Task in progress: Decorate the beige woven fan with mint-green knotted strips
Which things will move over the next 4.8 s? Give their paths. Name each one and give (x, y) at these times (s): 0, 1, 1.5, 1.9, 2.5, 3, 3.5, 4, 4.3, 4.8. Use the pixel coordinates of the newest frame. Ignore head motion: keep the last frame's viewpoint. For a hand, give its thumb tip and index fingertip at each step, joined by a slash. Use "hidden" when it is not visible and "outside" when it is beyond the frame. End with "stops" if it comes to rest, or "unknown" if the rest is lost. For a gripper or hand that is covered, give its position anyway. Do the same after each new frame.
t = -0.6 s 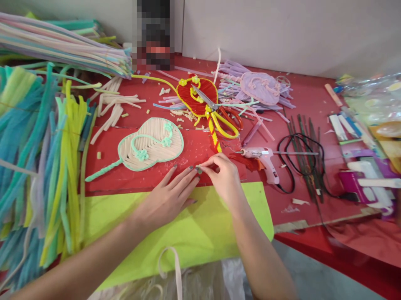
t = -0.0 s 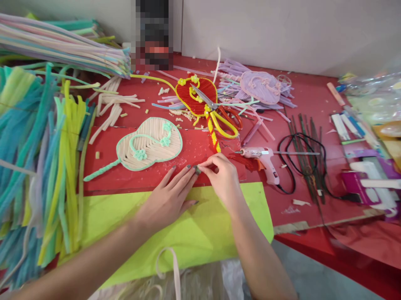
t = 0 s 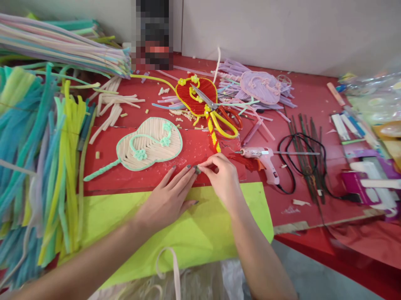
pink hot glue gun: (263, 158) (261, 155) (266, 155) (234, 163) (236, 161) (233, 161) (233, 161) (242, 161) (264, 157) (258, 157)
right hand: (202, 166)/(202, 168) (262, 160)/(267, 162) (268, 164)/(274, 164) (230, 176)/(246, 166) (231, 174)/(245, 165) (230, 174)/(242, 165) (232, 174)/(242, 165) (236, 173)/(251, 166) (256, 168)/(271, 164) (237, 178)/(235, 166)

